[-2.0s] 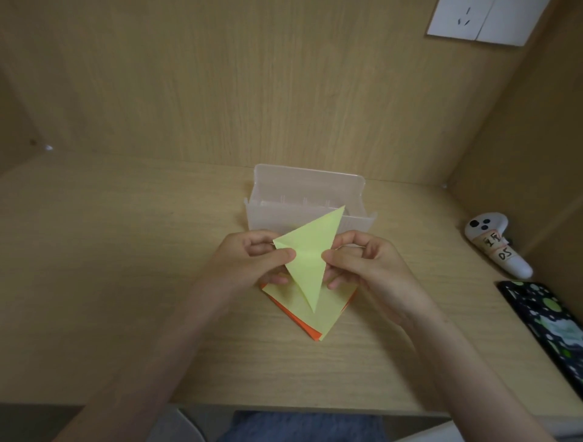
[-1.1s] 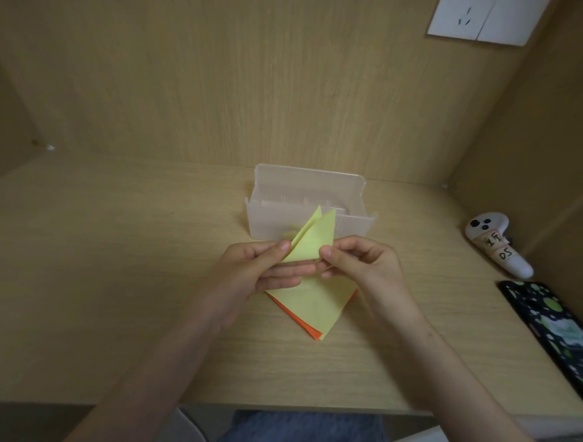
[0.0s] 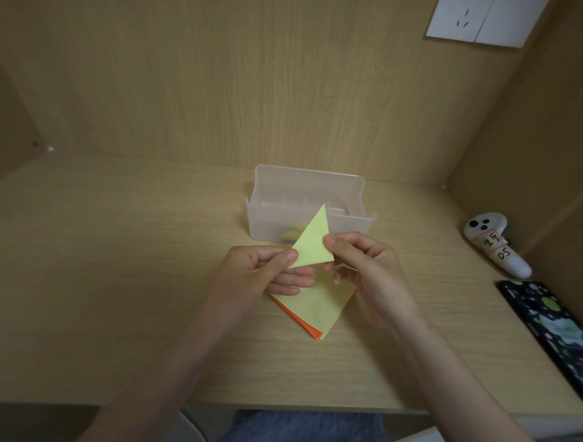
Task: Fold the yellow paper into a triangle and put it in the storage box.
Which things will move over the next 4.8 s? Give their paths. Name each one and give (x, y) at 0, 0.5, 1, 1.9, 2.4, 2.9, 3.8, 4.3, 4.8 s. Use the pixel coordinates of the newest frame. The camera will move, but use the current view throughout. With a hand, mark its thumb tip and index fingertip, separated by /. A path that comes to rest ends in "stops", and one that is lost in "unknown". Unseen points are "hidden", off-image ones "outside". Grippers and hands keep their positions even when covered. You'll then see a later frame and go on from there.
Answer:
yellow paper sheet: (314, 243) (297, 266) (312, 272) (312, 260) (309, 257) (304, 271) (301, 278) (297, 269) (290, 261)
left hand: (296, 253)/(309, 253) (303, 228)/(304, 218) (296, 237)/(295, 234) (290, 236)/(287, 229) (283, 237)/(283, 234) (302, 248)/(299, 245) (305, 247)/(306, 248) (292, 237)/(294, 240) (284, 231)/(285, 233)
right hand: (324, 242)/(321, 245) (309, 255)/(310, 259) (313, 252)/(314, 255) (319, 237)/(306, 245) (315, 242)/(311, 250) (307, 252)/(305, 253) (305, 255)/(304, 257) (318, 266)/(315, 268) (327, 269)/(323, 272)

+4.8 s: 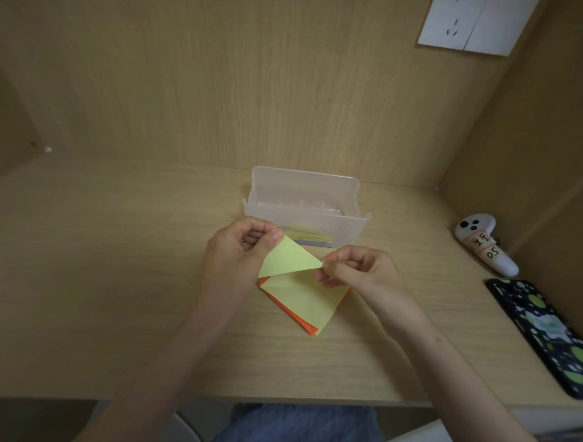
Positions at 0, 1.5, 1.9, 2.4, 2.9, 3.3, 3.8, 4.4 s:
yellow paper sheet: (287, 259) (347, 230) (336, 177) (315, 178) (314, 159) (307, 201) (302, 225) (304, 231)
left hand: (281, 230)/(282, 232) (264, 266)/(261, 259) (277, 254)/(277, 249) (270, 240)/(273, 233) (267, 231)/(276, 229) (271, 241)/(282, 242) stops
right hand: (322, 267)/(318, 269) (357, 218)/(357, 215) (344, 170)/(347, 165) (327, 174)/(319, 166) (323, 163)/(326, 162) (310, 193)/(304, 189) (301, 217)/(299, 217) (300, 222)/(296, 221)

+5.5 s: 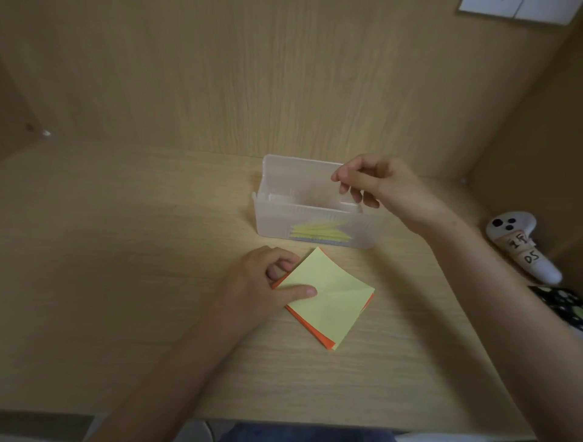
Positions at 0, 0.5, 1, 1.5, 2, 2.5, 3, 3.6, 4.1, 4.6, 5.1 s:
yellow paper sheet: (325, 293) (319, 289) (316, 261) (310, 248) (322, 247) (319, 249) (315, 252) (308, 258) (308, 249) (306, 244) (300, 281)
left hand: (314, 293)/(303, 264) (297, 278)/(298, 264) (302, 253)/(305, 241) (302, 256)/(310, 247) (321, 258)/(319, 244) (301, 246)/(312, 250) (296, 249)/(313, 250) (305, 226)/(305, 226) (292, 220)/(292, 220) (280, 223)/(283, 232) (319, 261)/(314, 252)
right hand: (339, 176)/(334, 182) (332, 270)/(339, 256) (349, 250)/(337, 230) (324, 271)/(321, 263) (325, 256)/(330, 259) (326, 260)/(332, 237) (330, 258)/(331, 239) (323, 262)/(330, 243) (309, 259)/(309, 273) (315, 250)/(312, 256) (310, 265)/(310, 267)

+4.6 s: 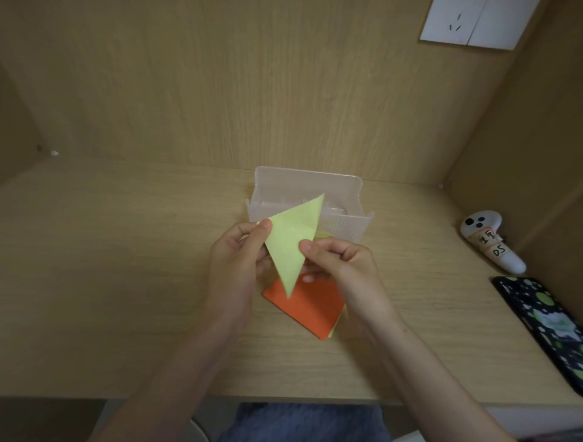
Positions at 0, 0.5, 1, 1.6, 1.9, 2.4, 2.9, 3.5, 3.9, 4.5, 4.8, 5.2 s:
yellow paper sheet: (291, 239) (287, 271) (284, 261) (246, 238) (283, 263) (286, 270) (292, 276) (303, 264) (293, 263) (298, 252) stops
left hand: (269, 222)/(271, 229) (303, 253)/(299, 247) (297, 238)/(295, 236) (254, 210)/(255, 219) (292, 237)/(290, 240) (296, 244)/(296, 244) (288, 238)/(287, 246) (249, 220)/(256, 226) (287, 254)/(289, 245) (292, 239)/(310, 251) (297, 259)/(307, 250) (295, 260)/(305, 249)
right hand: (300, 245)/(297, 251) (296, 257)/(296, 260) (301, 258)/(304, 264) (332, 266)/(334, 275) (297, 251)/(297, 247) (297, 255)/(298, 255) (301, 262)/(305, 265) (318, 257)/(320, 261) (335, 257)/(318, 245) (308, 260)/(310, 262) (308, 256)/(307, 246) (309, 249)/(304, 245)

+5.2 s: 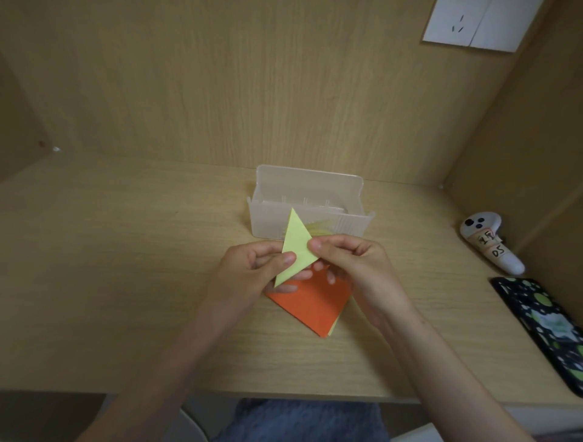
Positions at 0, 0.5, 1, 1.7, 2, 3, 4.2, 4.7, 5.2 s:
yellow paper sheet: (297, 249) (295, 259) (299, 266) (315, 262) (318, 266) (321, 285) (324, 279) (339, 274) (322, 270)
left hand: (297, 258)/(306, 247) (289, 227)/(291, 219) (286, 229)/(291, 223) (289, 238)/(289, 234) (304, 251)/(301, 247) (307, 263)/(311, 265) (293, 260)/(297, 262) (269, 251)/(273, 257) (306, 259)/(305, 255)
right hand: (311, 247)/(306, 244) (307, 248)/(307, 250) (309, 251)/(309, 255) (307, 252)/(306, 255) (307, 255)/(307, 260) (330, 265)/(331, 266) (316, 254)/(316, 259) (331, 252)/(331, 256) (327, 254)/(320, 256)

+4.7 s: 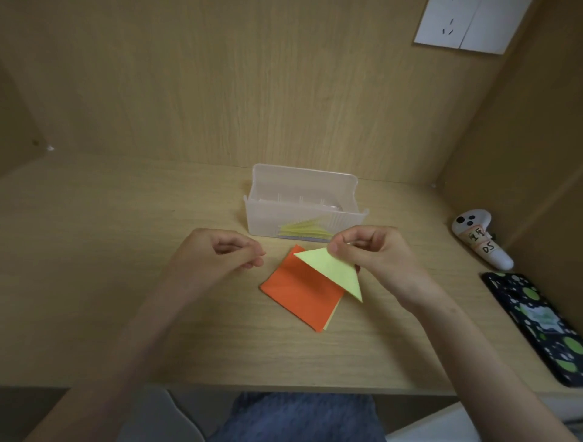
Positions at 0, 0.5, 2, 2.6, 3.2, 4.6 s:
yellow paper sheet: (333, 269) (317, 265) (309, 269) (305, 274) (305, 266) (310, 263)
left hand: (265, 247)/(269, 253) (301, 254)/(300, 251) (307, 255)/(307, 243) (307, 246)/(306, 247) (302, 236)/(304, 241) (302, 257)/(298, 248)
right hand: (326, 247)/(326, 251) (322, 249)/(315, 252) (310, 248)/(308, 250) (307, 250)/(308, 252) (312, 250)/(310, 254) (313, 252)/(316, 253)

